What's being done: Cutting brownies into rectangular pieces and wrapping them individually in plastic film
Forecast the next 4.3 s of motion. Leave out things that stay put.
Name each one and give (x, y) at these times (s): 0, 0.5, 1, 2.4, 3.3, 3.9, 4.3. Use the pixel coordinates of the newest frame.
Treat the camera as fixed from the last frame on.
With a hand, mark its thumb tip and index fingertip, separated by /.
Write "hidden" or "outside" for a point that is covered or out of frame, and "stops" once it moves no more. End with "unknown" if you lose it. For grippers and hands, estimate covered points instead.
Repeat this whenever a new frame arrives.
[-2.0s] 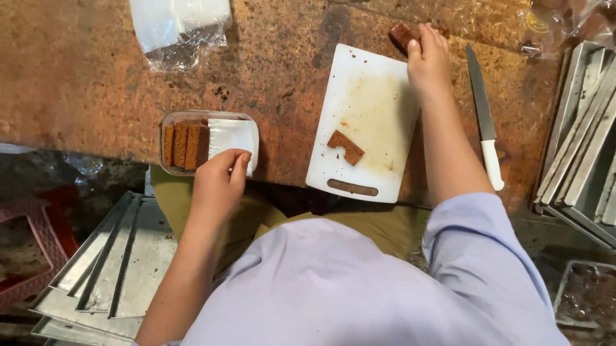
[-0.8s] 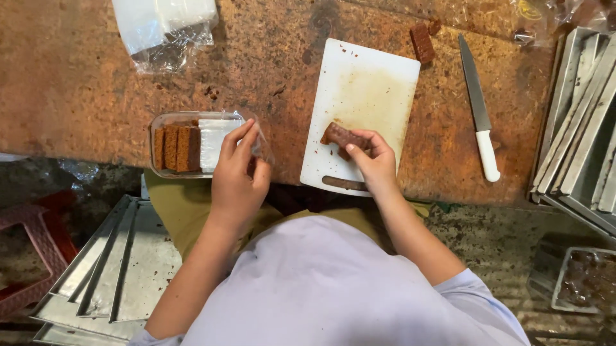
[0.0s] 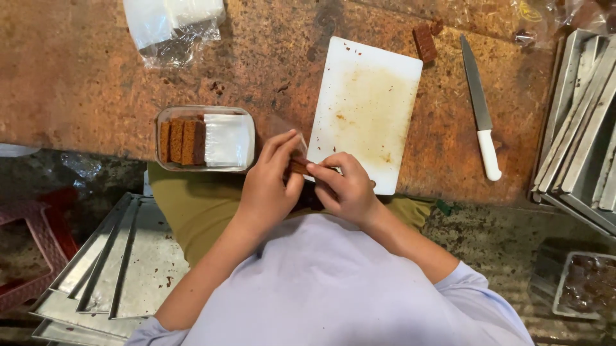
clear plastic container: (205, 138) (205, 138) (205, 138) (205, 138) (248, 138) (236, 125) (239, 127)
stack of small plastic wrappers: (228, 140) (228, 140) (228, 140) (228, 140) (245, 131) (255, 126) (258, 131)
rectangular brownie slice: (302, 167) (308, 164) (309, 143) hidden hidden hidden hidden
rectangular brownie slice: (424, 43) (424, 43) (424, 43) (306, 129) hidden hidden hidden
rectangular brownie slice: (193, 142) (193, 142) (193, 142) (193, 142) (241, 147) (357, 95) (353, 126)
rectangular brownie slice: (176, 140) (176, 140) (176, 140) (176, 140) (232, 140) (352, 90) (350, 111)
rectangular brownie slice: (165, 141) (165, 141) (165, 141) (165, 141) (217, 131) (338, 83) (374, 121)
clear plastic wrapper: (292, 139) (301, 143) (318, 146) hidden hidden hidden hidden
left hand: (292, 170)/(299, 138) (297, 169)/(303, 137) (343, 200)/(361, 178) (303, 170)/(312, 147) (299, 180)/(290, 184) (282, 145)/(281, 138) (274, 143)/(265, 139)
right hand: (317, 177)/(309, 167) (311, 170)/(304, 156) (328, 139)/(331, 129) (296, 127)/(307, 120) (241, 140)/(232, 127) (341, 109)/(362, 96) (355, 132)/(378, 111)

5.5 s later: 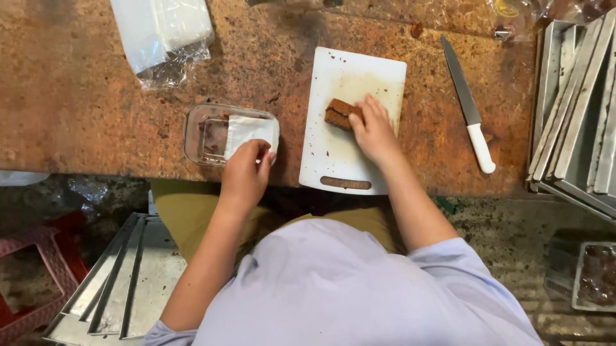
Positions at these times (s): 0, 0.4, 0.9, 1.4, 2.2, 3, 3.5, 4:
rectangular brownie slice: (340, 118) (349, 128) (312, 148) (320, 150) (318, 133) (321, 143) (350, 175) (327, 151)
clear plastic wrapper: hidden hidden hidden (289, 125) (306, 126) (321, 146) (345, 183) (325, 151)
left hand: (271, 156)/(267, 149) (272, 163)/(274, 157) (271, 163)/(282, 139) (300, 164)/(308, 137) (330, 175)/(348, 156) (339, 169)/(312, 132) (353, 188)/(362, 159) (375, 209)/(377, 196)
right hand: (350, 118)/(353, 108) (351, 144)/(353, 134) (325, 155)/(338, 129) (315, 159)/(327, 143) (329, 143)/(335, 122) (322, 166)/(330, 166) (348, 166)/(353, 168) (347, 156)/(340, 142)

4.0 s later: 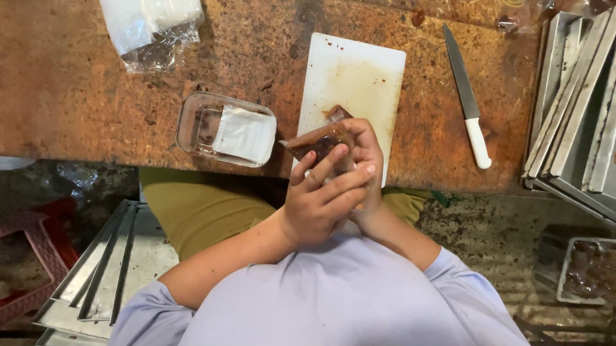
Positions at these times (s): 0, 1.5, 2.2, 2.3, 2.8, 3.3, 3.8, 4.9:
rectangular brownie slice: (339, 114) (280, 156) (272, 163) (274, 159) (287, 160) (281, 152) (300, 61) hidden
clear plastic wrapper: hidden (275, 132) (273, 134) (277, 134) (291, 155) (294, 139) (309, 67) hidden
left hand: (365, 205)/(368, 192) (268, 159)/(274, 126) (301, 189)/(322, 169) (305, 187)/(326, 168) (309, 166)/(268, 118) (336, 199)/(345, 190) (260, 140)/(262, 125) (247, 140)/(219, 119)
right hand: (338, 149)/(332, 135) (285, 168)/(301, 158) (291, 162)/(294, 162) (292, 154)/(302, 156) (300, 142)/(292, 139) (319, 150)/(325, 141) (331, 120)/(331, 93) (317, 141)/(308, 136)

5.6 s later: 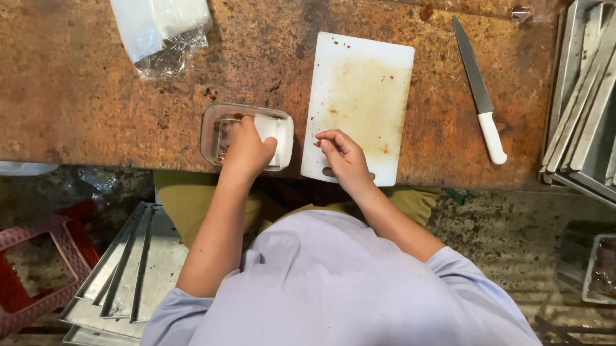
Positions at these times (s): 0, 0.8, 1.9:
stack of small plastic wrappers: (270, 139) (323, 101) hidden
large plastic pack of wrappers: (162, 31) (162, 31) (197, 26)
left hand: (270, 141)/(257, 127) (216, 71)/(199, 45) (247, 54)/(238, 62)
right hand: (324, 141)/(316, 137) (332, 120)/(334, 112) (237, 46)/(242, 45)

